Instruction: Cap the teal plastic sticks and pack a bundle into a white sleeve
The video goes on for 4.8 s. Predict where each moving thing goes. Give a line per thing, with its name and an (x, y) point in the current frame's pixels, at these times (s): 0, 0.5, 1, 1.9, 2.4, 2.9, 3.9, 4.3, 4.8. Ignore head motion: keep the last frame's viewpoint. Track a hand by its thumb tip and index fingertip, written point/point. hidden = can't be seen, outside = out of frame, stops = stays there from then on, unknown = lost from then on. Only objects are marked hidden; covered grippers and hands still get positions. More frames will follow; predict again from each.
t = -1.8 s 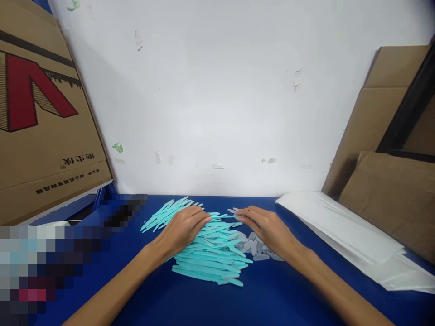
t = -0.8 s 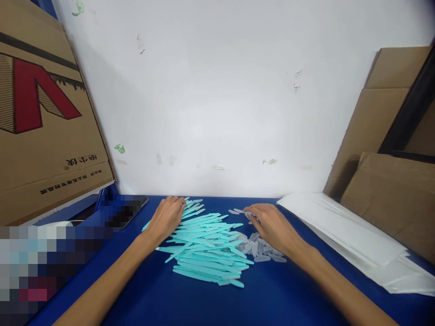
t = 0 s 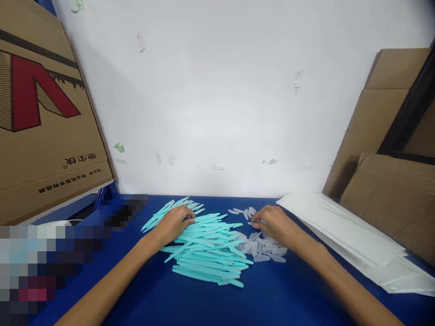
teal plastic stick: hidden (199, 219) (198, 215) (215, 214) (216, 216) (216, 218) hidden hidden hidden
translucent plastic cap: hidden hidden (243, 212) (241, 211) (239, 212) (235, 217) hidden hidden hidden
left hand: (195, 218)/(195, 220) (193, 219)/(193, 221) (194, 213)/(194, 218) (204, 215)/(206, 218) (206, 217)/(209, 219) (207, 218)/(210, 219) (194, 218)/(196, 221) (191, 215)/(191, 222) (195, 208)/(195, 212)
right hand: (254, 223)/(254, 225) (254, 220)/(255, 227) (246, 216)/(239, 211) (244, 211)/(242, 210) (243, 213)/(242, 211) (238, 217)/(237, 217) (242, 221)/(233, 213) (244, 220)/(241, 223) (248, 216)/(248, 224)

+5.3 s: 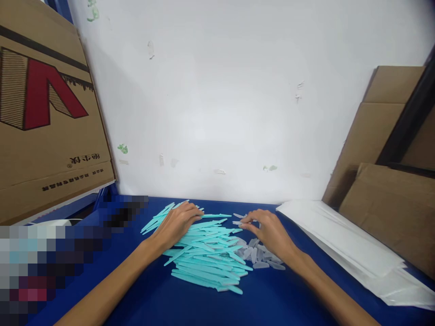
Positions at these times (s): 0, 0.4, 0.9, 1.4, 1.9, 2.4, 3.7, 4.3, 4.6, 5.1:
teal plastic stick: (209, 216) (210, 217) (210, 219) (211, 216) (213, 218) (216, 221) hidden hidden hidden hidden
left hand: (200, 216)/(204, 217) (200, 216)/(204, 217) (202, 217)/(205, 219) (202, 218)/(205, 218) (203, 219)/(206, 219) (207, 221)/(211, 223) (199, 223)/(199, 228) (197, 222)/(198, 226) (198, 223)/(196, 227) (197, 223)/(193, 229)
right hand: (242, 223)/(243, 226) (243, 218)/(242, 221) (243, 216)/(241, 221) (245, 213)/(244, 214) (244, 215)/(242, 215) (241, 219)/(239, 219) (248, 226)/(240, 220) (253, 227)/(242, 227) (263, 225)/(241, 221) (255, 223)/(238, 218)

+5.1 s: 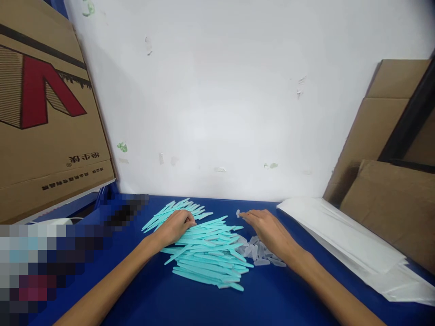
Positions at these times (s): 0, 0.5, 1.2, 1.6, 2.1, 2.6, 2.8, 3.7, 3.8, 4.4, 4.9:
teal plastic stick: (205, 223) (206, 222) (215, 213) (218, 216) (208, 206) hidden hidden hidden hidden hidden hidden
translucent plastic cap: hidden hidden (242, 215) (240, 218) (225, 204) hidden hidden hidden hidden hidden hidden
teal plastic stick: hidden hidden hidden hidden hidden hidden hidden (216, 210) (216, 211) (215, 219) (213, 221)
left hand: (197, 221)/(193, 227) (199, 223)/(196, 228) (198, 212)/(200, 215) (201, 214)/(203, 219) (192, 206)/(194, 209) (195, 213)/(197, 215) (203, 222)/(208, 220) (197, 210)/(199, 213) (197, 209)/(198, 213) (197, 211)/(197, 215) (198, 211)/(195, 219)
right hand: (255, 221)/(238, 215) (247, 221)/(238, 221) (246, 216)/(242, 219) (243, 218)/(239, 220) (242, 219)/(236, 209) (240, 230)/(231, 219) (240, 226)/(232, 223) (251, 224)/(239, 223) (250, 224)/(239, 224) (249, 222)/(240, 221) (249, 221)/(238, 215)

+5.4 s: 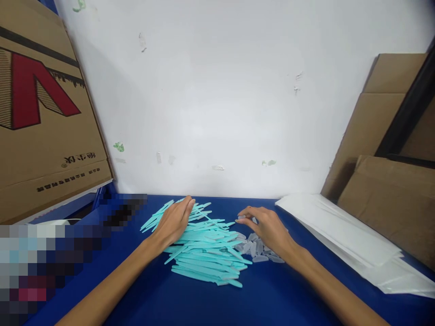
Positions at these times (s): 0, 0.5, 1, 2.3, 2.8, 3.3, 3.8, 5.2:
teal plastic stick: (207, 221) (214, 212) (216, 211) (211, 221) (178, 208) hidden hidden hidden
translucent plastic cap: (240, 221) (238, 217) (238, 217) (228, 223) hidden hidden hidden hidden
teal plastic stick: hidden hidden hidden hidden hidden hidden (200, 223) (204, 214)
translucent plastic cap: hidden hidden hidden hidden hidden hidden (255, 218) (237, 215)
left hand: (195, 202)/(190, 212) (196, 199)/(193, 214) (197, 197)/(196, 213) (210, 219)/(210, 223) (185, 209)/(186, 211) (201, 224)/(201, 226) (202, 224)/(201, 226) (203, 216)/(210, 210)
right hand: (239, 219)/(239, 218) (240, 212)/(248, 223) (240, 210)/(248, 223) (230, 223)/(238, 232) (249, 207)/(245, 207) (250, 206)/(244, 208) (257, 219)/(259, 218) (242, 217)/(235, 214)

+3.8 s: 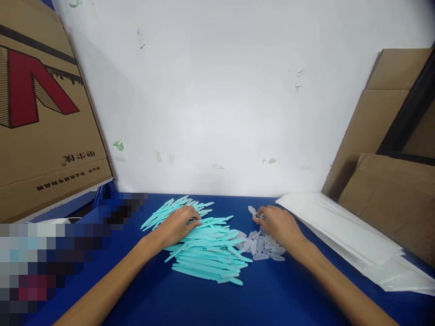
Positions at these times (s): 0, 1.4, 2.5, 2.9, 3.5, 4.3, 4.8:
teal plastic stick: (200, 222) (205, 213) (214, 216) (214, 219) (176, 207) hidden hidden
translucent plastic cap: (256, 216) (237, 214) (234, 214) (230, 218) hidden hidden hidden
left hand: (202, 222)/(201, 224) (203, 214)/(210, 209) (208, 218)/(212, 220) (211, 225)/(216, 224) (180, 205)/(183, 206) (203, 220)/(204, 222) (202, 216)/(203, 219)
right hand: (257, 218)/(259, 216) (242, 215)/(235, 213) (237, 213)/(239, 217) (233, 220)/(233, 220) (251, 209)/(247, 206) (246, 216)/(244, 210) (245, 220)/(237, 220)

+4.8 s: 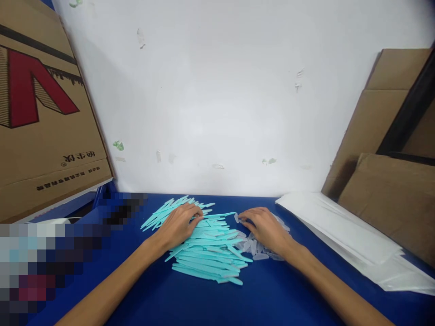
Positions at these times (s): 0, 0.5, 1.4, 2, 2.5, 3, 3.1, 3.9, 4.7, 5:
right hand: (245, 220)/(237, 219) (250, 220)/(240, 221) (249, 214)/(250, 221) (243, 215)/(239, 212) (243, 215)/(241, 211) (243, 214)/(241, 211) (243, 215)/(241, 211) (243, 218)/(237, 215) (243, 218)/(236, 215) (242, 222)/(233, 215)

